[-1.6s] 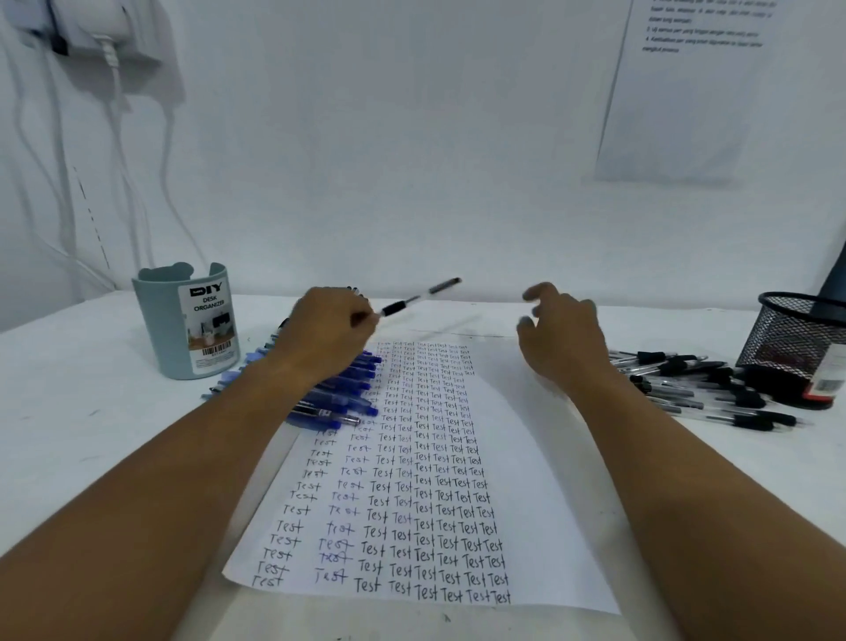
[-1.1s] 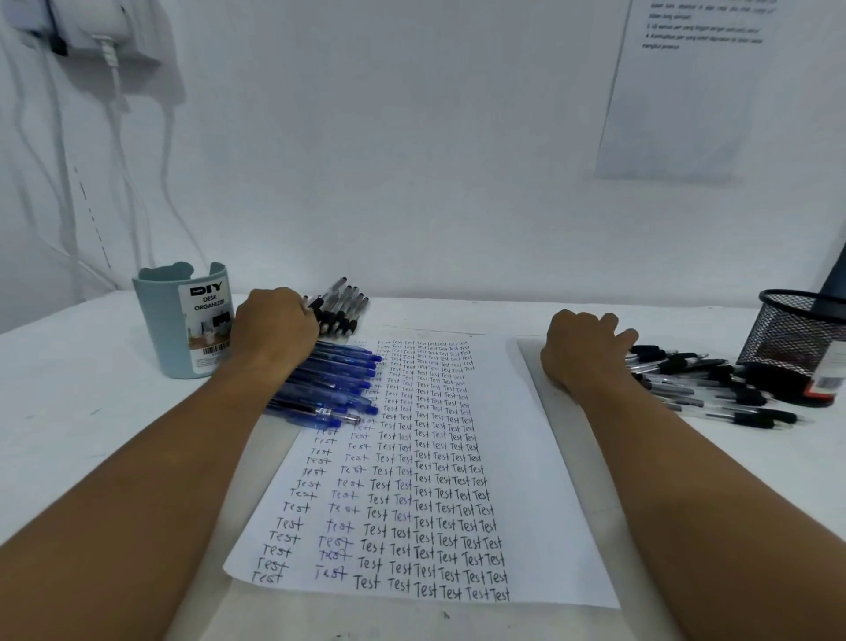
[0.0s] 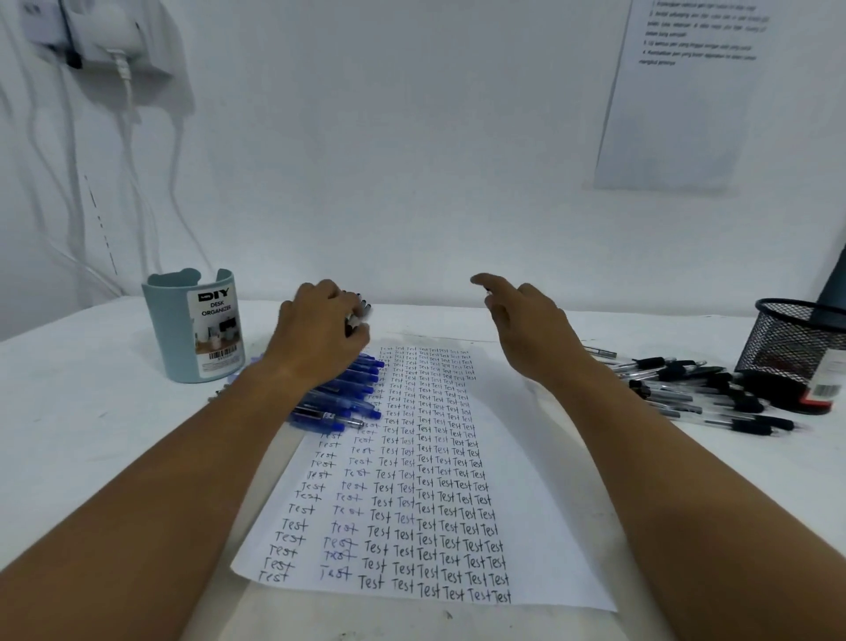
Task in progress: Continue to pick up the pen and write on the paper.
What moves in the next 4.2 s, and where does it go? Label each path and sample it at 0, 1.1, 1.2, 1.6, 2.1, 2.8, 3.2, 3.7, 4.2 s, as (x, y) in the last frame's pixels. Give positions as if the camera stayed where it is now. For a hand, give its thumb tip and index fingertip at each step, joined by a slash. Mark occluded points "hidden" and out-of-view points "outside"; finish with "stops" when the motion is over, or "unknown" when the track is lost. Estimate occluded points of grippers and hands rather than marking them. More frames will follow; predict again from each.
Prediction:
left hand: (364, 319)/(359, 305) (435, 385)/(433, 382) stops
right hand: (490, 295)/(475, 274) (483, 349)/(504, 336) (481, 362)/(502, 338) (479, 366)/(497, 342) (479, 368)/(497, 347) (483, 368)/(497, 345) (486, 365)/(502, 342) (486, 367)/(502, 345) (519, 302)/(506, 326)

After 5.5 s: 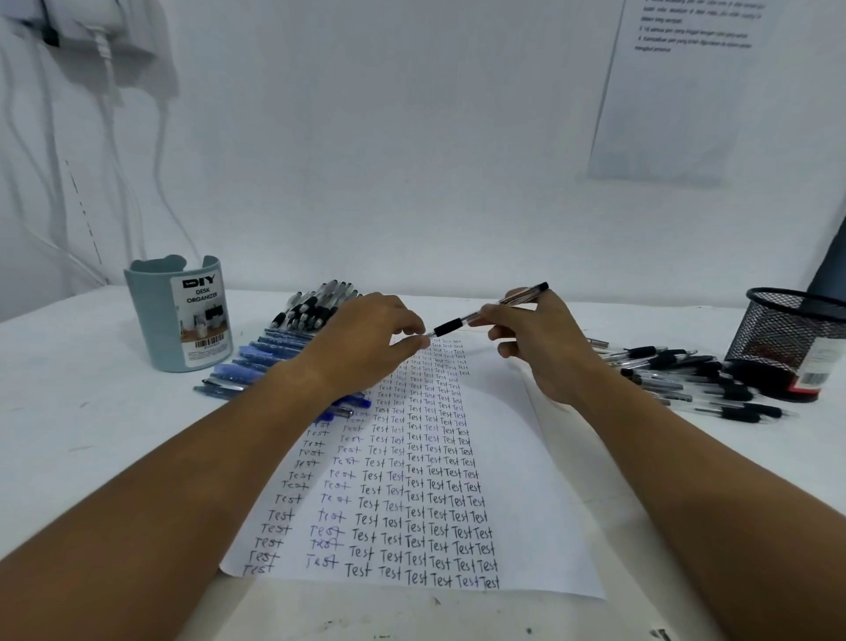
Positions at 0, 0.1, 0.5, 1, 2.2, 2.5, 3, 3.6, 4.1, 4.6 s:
clear pen with black grip: (486, 311) (485, 311) (464, 299) (360, 300) (369, 308) hidden hidden hidden (363, 308) (363, 308)
clear pen with black grip: hidden hidden hidden hidden (522, 344) (521, 344) (502, 311) (553, 316) (515, 316) (510, 324)
left hand: (431, 334)/(426, 327) (431, 329)/(426, 331) (415, 314)/(407, 325) (341, 312)/(331, 326) (365, 321)/(356, 346) (364, 317)/(341, 335) (366, 316)/(346, 337) (414, 348)/(422, 343) (429, 378)/(432, 373) (429, 381)/(432, 376)
right hand: (483, 308)/(506, 301) (478, 310)/(500, 301) (496, 296)/(508, 293) (547, 338)/(555, 343) (543, 339)/(523, 333) (541, 341)/(521, 333) (511, 306)/(495, 302) (544, 290)/(555, 261) (474, 344)/(499, 325) (475, 358)/(492, 336)

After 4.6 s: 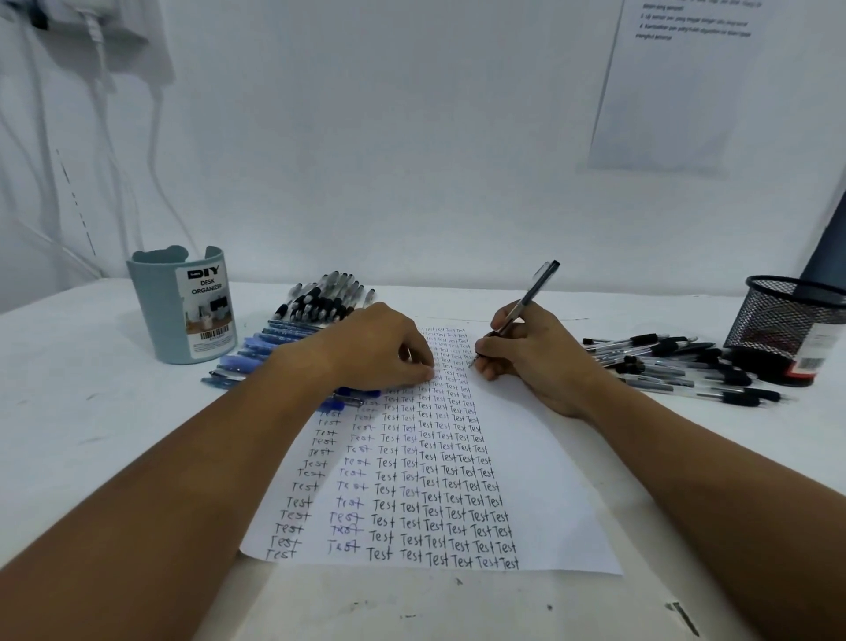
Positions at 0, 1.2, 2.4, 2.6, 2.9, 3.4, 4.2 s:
clear pen with black grip: (516, 313) (514, 312) (531, 306) (549, 294) (551, 295) (553, 299) (572, 316)
right hand: (481, 347)/(498, 325) (484, 346)/(497, 326) (493, 324)/(507, 317) (539, 285)/(529, 305) (542, 286)/(554, 284) (569, 284)/(562, 288) (573, 297)/(548, 277)

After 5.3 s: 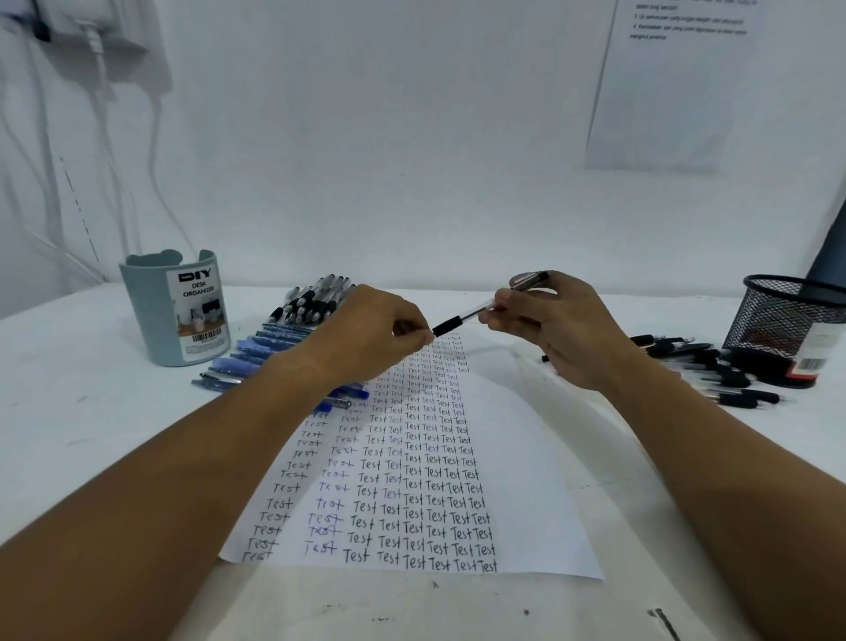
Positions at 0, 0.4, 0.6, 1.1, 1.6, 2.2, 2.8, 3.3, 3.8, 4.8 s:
clear pen with black grip: (486, 307) (363, 283) (351, 292) hidden hidden hidden hidden hidden hidden hidden
clear pen with black grip: hidden (552, 356) (552, 356) (533, 350) (501, 294) (520, 314) (510, 318) (506, 318) (511, 320) (513, 315)
left hand: (433, 332)/(433, 335) (337, 297)/(333, 313) (330, 301)/(322, 316) (342, 307)/(325, 312) (341, 310)/(325, 316) (405, 342)/(418, 343) (422, 373)/(426, 366) stops
right hand: (500, 291)/(507, 285) (566, 336)/(548, 328) (575, 337)/(559, 331) (564, 336)/(539, 334) (508, 298)/(485, 274) (523, 280)/(515, 301) (474, 358)/(492, 331) (471, 358)/(488, 335) (476, 357)/(493, 332) (478, 354)/(494, 333)

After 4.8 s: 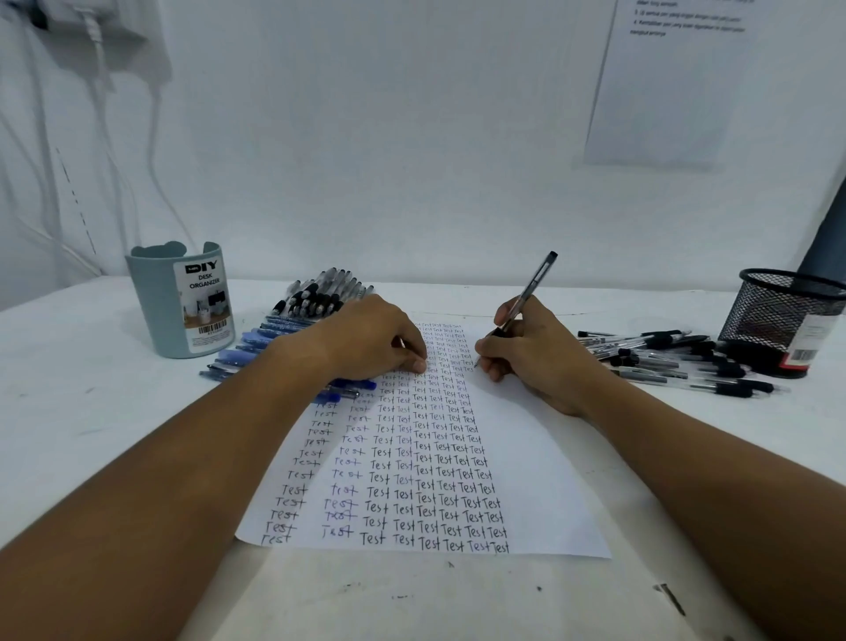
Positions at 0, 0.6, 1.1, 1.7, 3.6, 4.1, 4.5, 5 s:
clear pen with black grip: (517, 308) (524, 306) (537, 294) (537, 295) hidden hidden hidden hidden
clear pen with black grip: hidden hidden hidden hidden (529, 342) (539, 277) (565, 265) (572, 286)
right hand: (482, 346)/(498, 326) (485, 325)/(503, 317) (536, 268)/(537, 285) (544, 267)/(565, 271) (539, 333)/(529, 326) (534, 274)/(529, 261) (556, 257)/(540, 232) (567, 268)/(582, 223)

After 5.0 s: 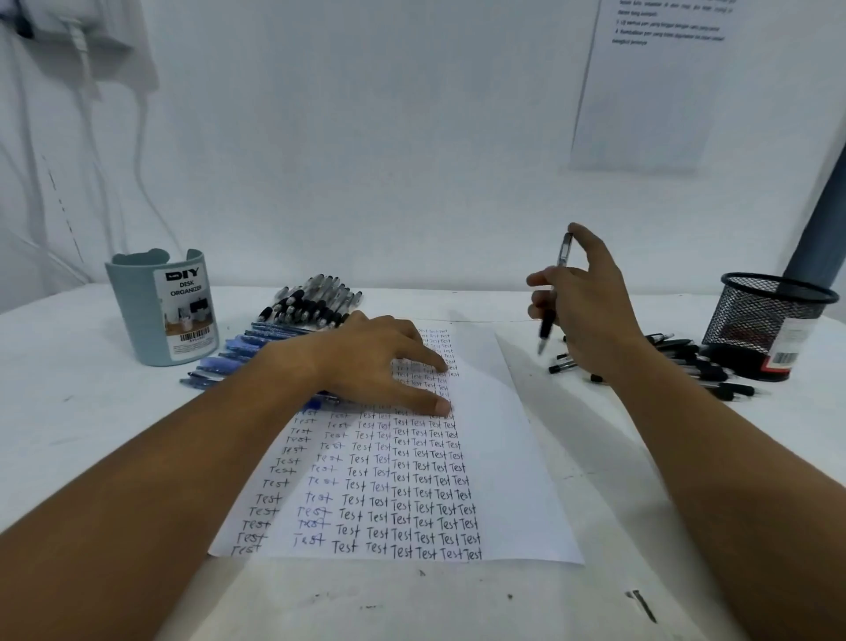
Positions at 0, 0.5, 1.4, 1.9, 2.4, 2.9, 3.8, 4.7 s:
clear pen with black grip: (555, 291) (501, 313) (495, 321) (494, 318) (496, 318) (498, 319) (511, 303) (481, 313)
left hand: (448, 404)/(453, 366) (438, 390)/(436, 363) (433, 386)/(433, 365) (432, 385)/(434, 365) (431, 386)/(433, 365) (424, 410)/(434, 366) (431, 384)/(423, 355) (439, 351)/(427, 340)
right hand: (549, 273)/(564, 229) (467, 334)/(490, 315) (460, 362)/(478, 332) (461, 364)/(475, 333) (464, 365)/(478, 334) (466, 365)/(482, 334) (506, 285)/(519, 292) (500, 281)/(529, 280)

